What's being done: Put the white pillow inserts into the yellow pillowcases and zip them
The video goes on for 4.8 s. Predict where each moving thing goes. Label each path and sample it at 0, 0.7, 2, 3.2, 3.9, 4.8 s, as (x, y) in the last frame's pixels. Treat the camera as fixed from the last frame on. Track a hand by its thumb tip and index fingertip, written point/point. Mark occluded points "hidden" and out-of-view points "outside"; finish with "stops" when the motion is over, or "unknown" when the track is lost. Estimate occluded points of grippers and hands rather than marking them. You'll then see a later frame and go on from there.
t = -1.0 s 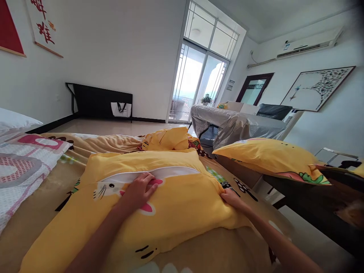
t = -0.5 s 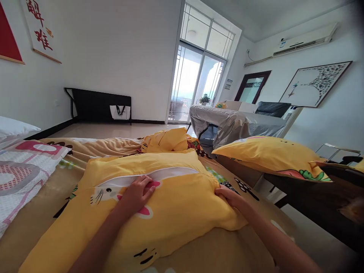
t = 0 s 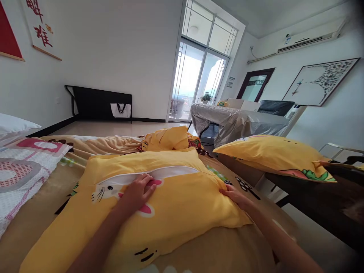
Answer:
yellow rabbit pillowcase with white insert: (148, 202) (147, 202) (155, 196) (152, 202) (159, 202) (158, 196)
left hand: (155, 184)/(155, 183) (151, 183)/(151, 184) (162, 217)/(167, 208) (158, 251)/(155, 248) (126, 188)/(115, 196) (119, 177)/(117, 178)
right hand: (217, 190)/(215, 189) (224, 199)/(226, 202) (239, 193)/(236, 198) (195, 199)/(192, 182) (188, 181)/(190, 179) (191, 168)/(189, 169)

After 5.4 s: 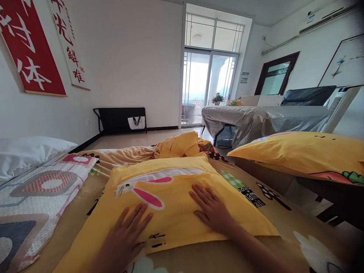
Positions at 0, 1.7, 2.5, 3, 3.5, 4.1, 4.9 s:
yellow rabbit pillowcase with white insert: (166, 200) (201, 186) (164, 218) (165, 228) (115, 227) (112, 222) (121, 224)
left hand: (147, 237)/(153, 215) (123, 198)/(135, 182) (138, 187)/(134, 179) (140, 188)/(141, 190) (115, 172)/(114, 177) (92, 196)/(91, 202) (87, 217)/(88, 218)
right hand: (196, 209)/(190, 192) (284, 144)/(285, 160) (208, 224)/(199, 223) (191, 246)/(175, 237) outside (186, 177)/(186, 184) (169, 181)/(167, 177)

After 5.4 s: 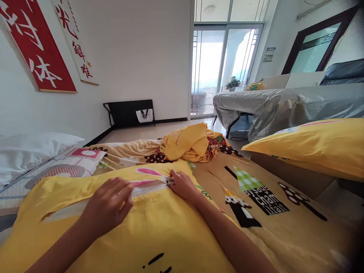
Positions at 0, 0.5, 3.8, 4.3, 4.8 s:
yellow rabbit pillowcase with white insert: (122, 220) (120, 212) (118, 200) stops
left hand: (128, 194)/(135, 191) (181, 196)/(180, 201) (184, 174)/(188, 169) (180, 172)/(180, 166) unknown
right hand: (170, 184)/(170, 179) (179, 180)/(174, 178) (183, 170)/(179, 164) stops

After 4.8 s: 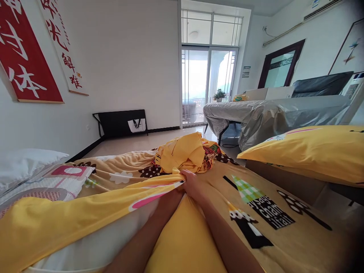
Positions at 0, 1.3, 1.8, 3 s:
yellow rabbit pillowcase with white insert: (108, 231) (109, 237) stops

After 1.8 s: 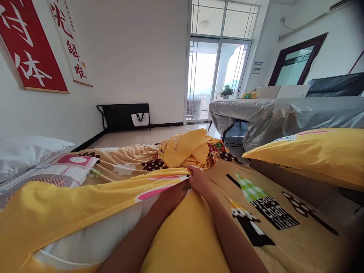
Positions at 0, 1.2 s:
left hand: (190, 190)/(197, 179) (189, 182)/(193, 177)

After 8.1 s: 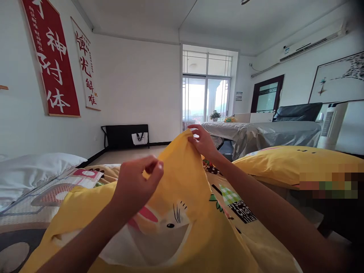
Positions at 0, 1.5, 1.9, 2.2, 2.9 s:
yellow rabbit pillowcase with white insert: (156, 224) (162, 213) (165, 211) (157, 213) (147, 204)
left hand: (166, 155)/(163, 154) (185, 144)/(179, 153) (157, 168)/(155, 173) (138, 173)/(134, 179) (130, 154)/(125, 161)
right hand: (188, 138)/(187, 129) (200, 136)/(199, 141) (202, 127)/(199, 131) (197, 133)/(195, 134) (211, 119)/(207, 125)

